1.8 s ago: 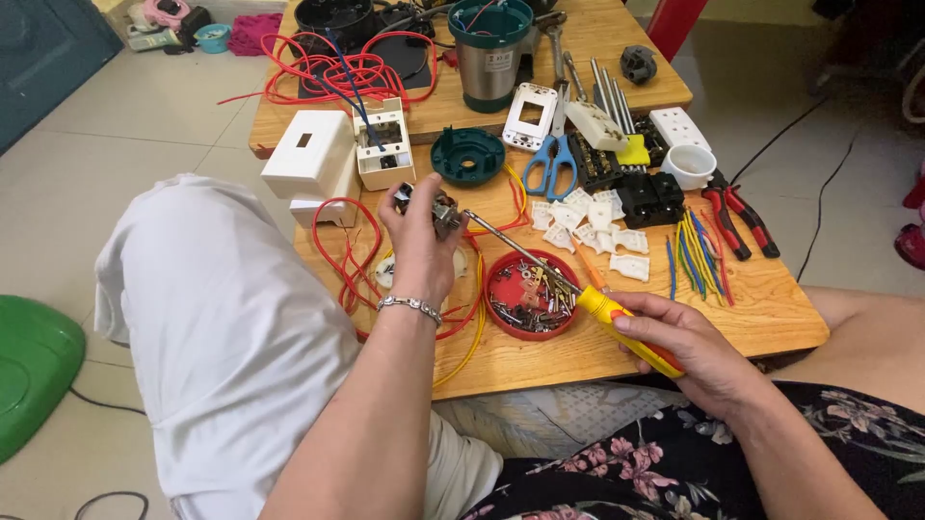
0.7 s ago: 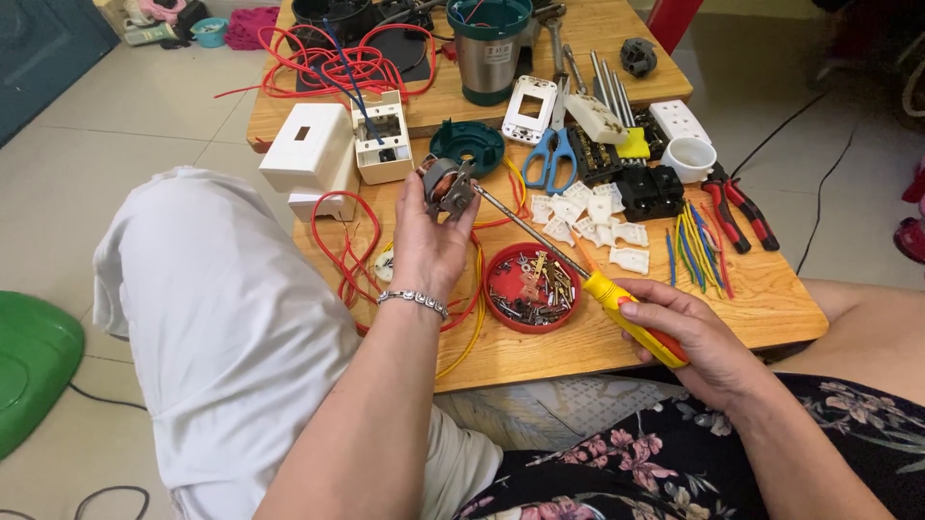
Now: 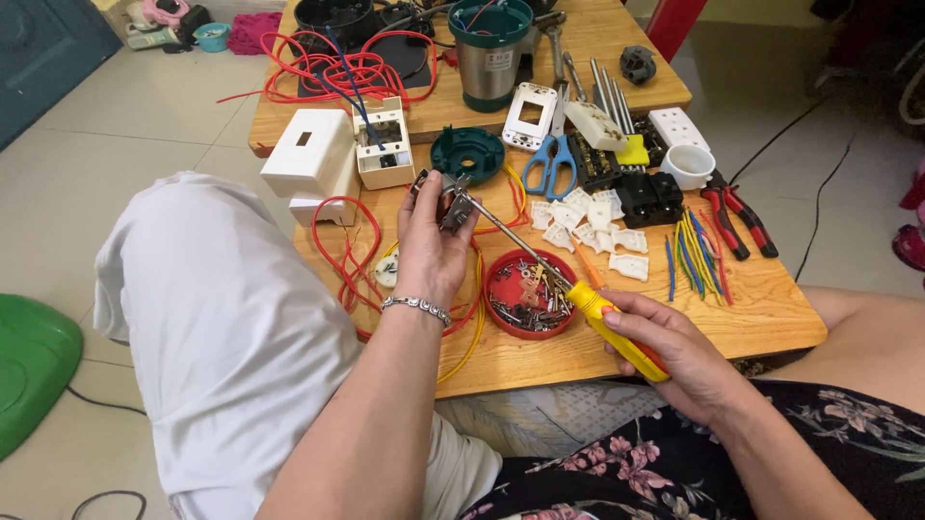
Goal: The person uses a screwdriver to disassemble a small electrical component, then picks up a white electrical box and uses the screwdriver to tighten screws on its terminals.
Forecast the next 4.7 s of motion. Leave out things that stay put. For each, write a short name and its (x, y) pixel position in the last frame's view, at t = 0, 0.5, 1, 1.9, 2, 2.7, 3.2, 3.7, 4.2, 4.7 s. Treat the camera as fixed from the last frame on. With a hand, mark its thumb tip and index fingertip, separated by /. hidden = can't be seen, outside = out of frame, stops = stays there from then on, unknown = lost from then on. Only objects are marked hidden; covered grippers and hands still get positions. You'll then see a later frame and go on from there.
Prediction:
large yellow and red screwdriver: (580, 293) (571, 297) (563, 303) (569, 296) (572, 295) (568, 295) (570, 292) (571, 298) (567, 306) (577, 303)
right hand: (609, 320)/(593, 295) (612, 308)/(583, 312) (608, 321)/(577, 332) (603, 339)/(589, 280) (614, 316)/(594, 297) (600, 325)/(589, 291) (621, 306)/(592, 293) (626, 310)/(595, 324) (612, 318)/(580, 331) (609, 321)/(587, 304)

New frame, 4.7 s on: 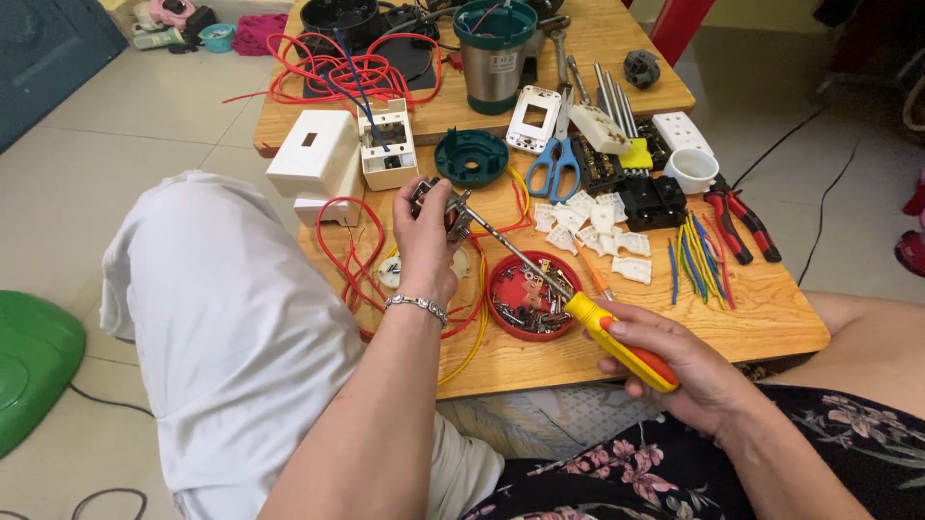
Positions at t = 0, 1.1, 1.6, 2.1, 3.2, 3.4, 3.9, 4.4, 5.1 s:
large yellow and red screwdriver: (580, 305) (581, 300) (577, 305) (578, 307) (582, 302) (582, 306) (584, 307) (584, 305) (629, 254)
right hand: (612, 324)/(589, 306) (636, 306)/(603, 319) (618, 317)/(597, 320) (614, 330)/(593, 319) (624, 310)/(593, 315) (622, 318)/(594, 316) (619, 320)/(596, 315) (615, 320)/(598, 307) (639, 282)/(646, 258)

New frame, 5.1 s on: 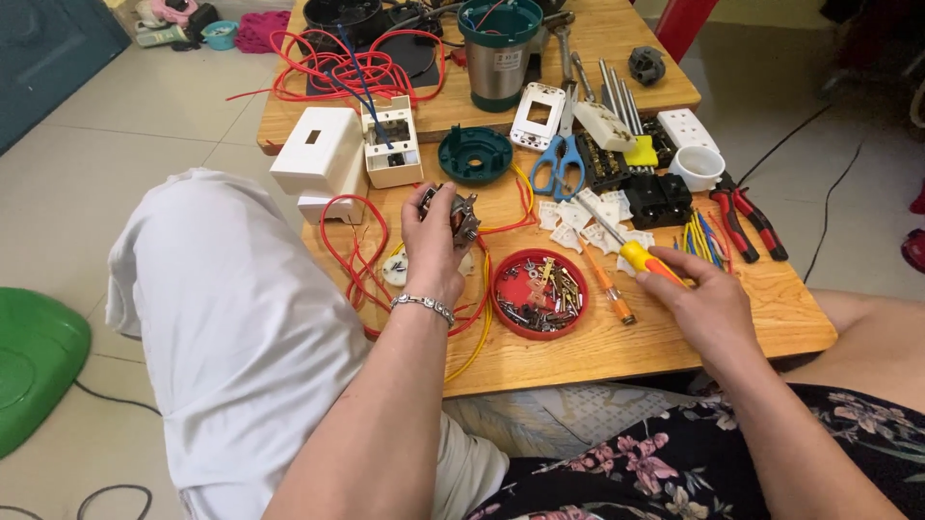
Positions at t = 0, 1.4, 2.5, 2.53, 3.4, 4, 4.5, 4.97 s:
small metal electric motor: (457, 217) (456, 223) (489, 226) stops
large yellow and red screwdriver: (633, 253) (633, 223) stops
small orange screwdriver: (606, 280) (599, 271) (547, 279) stops
left hand: (449, 188)/(436, 181) (457, 190)/(436, 192) (498, 195)/(476, 192) (498, 194)/(477, 192) stops
right hand: (643, 280)/(650, 256) (594, 290)/(609, 276) (558, 296)/(544, 283) (558, 296)/(545, 283) (552, 289)/(547, 273) (554, 277)/(545, 269) stops

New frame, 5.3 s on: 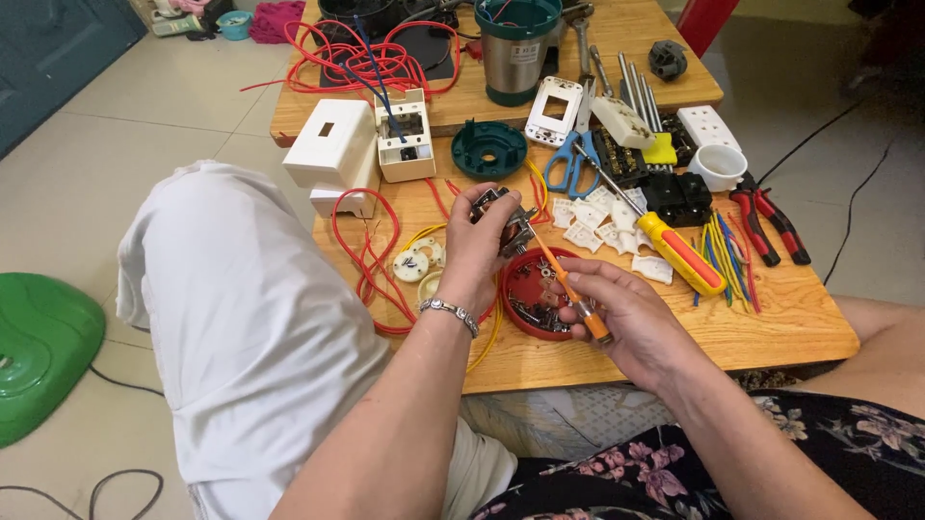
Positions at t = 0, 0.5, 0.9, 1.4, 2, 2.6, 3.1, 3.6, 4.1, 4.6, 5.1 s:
small orange screwdriver: (567, 283) (566, 282) (565, 282) (565, 280) (570, 280) (569, 284) (570, 233) (569, 232) (573, 254) (543, 268) (546, 265)
left hand: (520, 189)/(497, 185) (521, 189)/(497, 184) (521, 189)/(498, 186) (519, 189)/(496, 184) (520, 190)/(497, 185) (521, 191)/(500, 186) (531, 196)/(507, 185) (534, 200)/(510, 185) (512, 182)/(491, 182) (494, 186)/(470, 190) (500, 186)/(474, 185)
right hand: (570, 279)/(560, 264) (564, 276)/(557, 263) (563, 275)/(556, 261) (561, 279)/(558, 260) (557, 278)/(558, 258) (557, 263)/(547, 262) (549, 234)/(549, 242) (541, 230)/(547, 236) (562, 232)/(553, 234) (538, 264)/(527, 249) (543, 260)/(532, 245)

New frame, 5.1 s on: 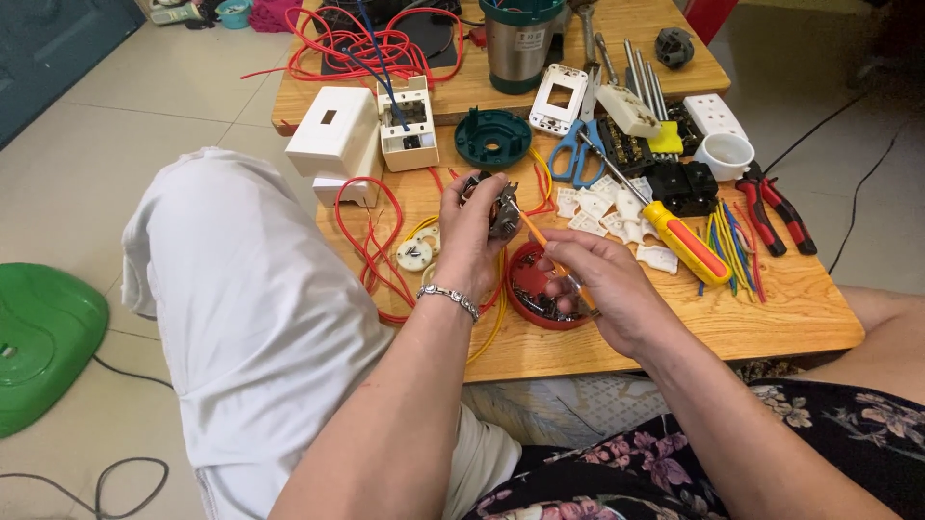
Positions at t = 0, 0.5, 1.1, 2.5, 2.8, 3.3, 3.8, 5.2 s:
small metal electric motor: (496, 207) (496, 207) (498, 205) (499, 207) (502, 206) (504, 207) (507, 207) (516, 206)
small orange screwdriver: (551, 253) (551, 256) (553, 257) (555, 266) (553, 268) (559, 273) (561, 277) (588, 260)
left hand: (505, 173)/(478, 173) (506, 172)/(479, 170) (509, 172)/(482, 168) (512, 177)/(485, 172) (522, 179)/(492, 170) (526, 186)/(495, 171) (532, 189)/(500, 171) (533, 185)/(512, 172)
right hand: (548, 248)/(537, 233) (539, 247)/(537, 232) (537, 246)/(537, 236) (537, 249)/(536, 247) (545, 245)/(534, 253) (544, 242)/(532, 255) (543, 241)/(536, 251) (543, 222)/(548, 229)

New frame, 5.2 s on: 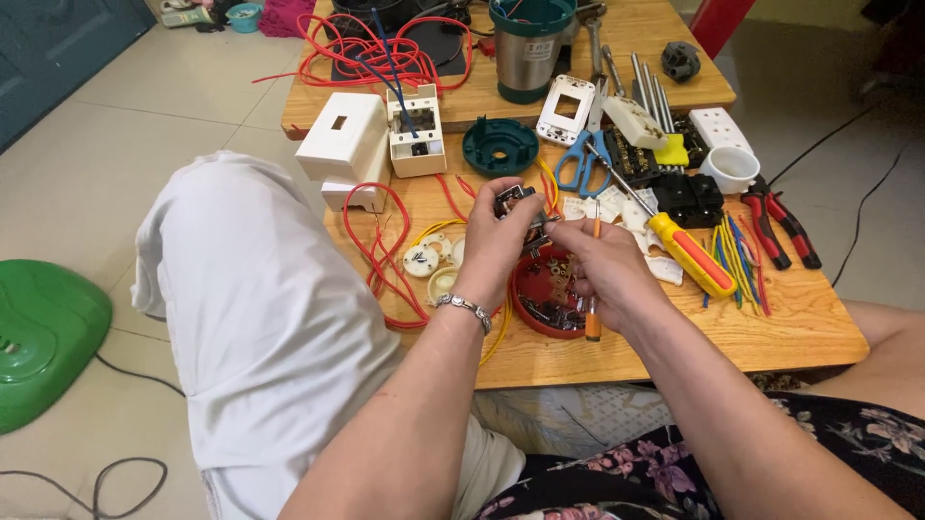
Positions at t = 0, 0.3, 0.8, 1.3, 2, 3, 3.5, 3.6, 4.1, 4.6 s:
small metal electric motor: (523, 215) (524, 215) (513, 215) (491, 217) (494, 211) (496, 208) (510, 208) (507, 215) (492, 208) (509, 208)
small orange screwdriver: (594, 270) (597, 265) (605, 269) (579, 253) (613, 263) (570, 251) (574, 258) (570, 259) (547, 256) (557, 251)
left hand: (541, 195)/(519, 182) (540, 197)/(520, 182) (519, 182)/(501, 179) (468, 177)/(471, 190) (468, 172)/(482, 189) (465, 154)/(499, 187) (488, 172)/(493, 188) (484, 170)/(494, 193) (465, 171)/(482, 200) (491, 169)/(483, 181)
right hand: (550, 232)/(555, 238) (548, 233)/(555, 236) (556, 249)/(558, 252) (558, 275)/(561, 282) (580, 269)/(576, 240) (557, 247)/(550, 243) (550, 269)/(550, 253) (553, 271)/(551, 255) (538, 265)/(537, 239) (546, 250)/(543, 234)

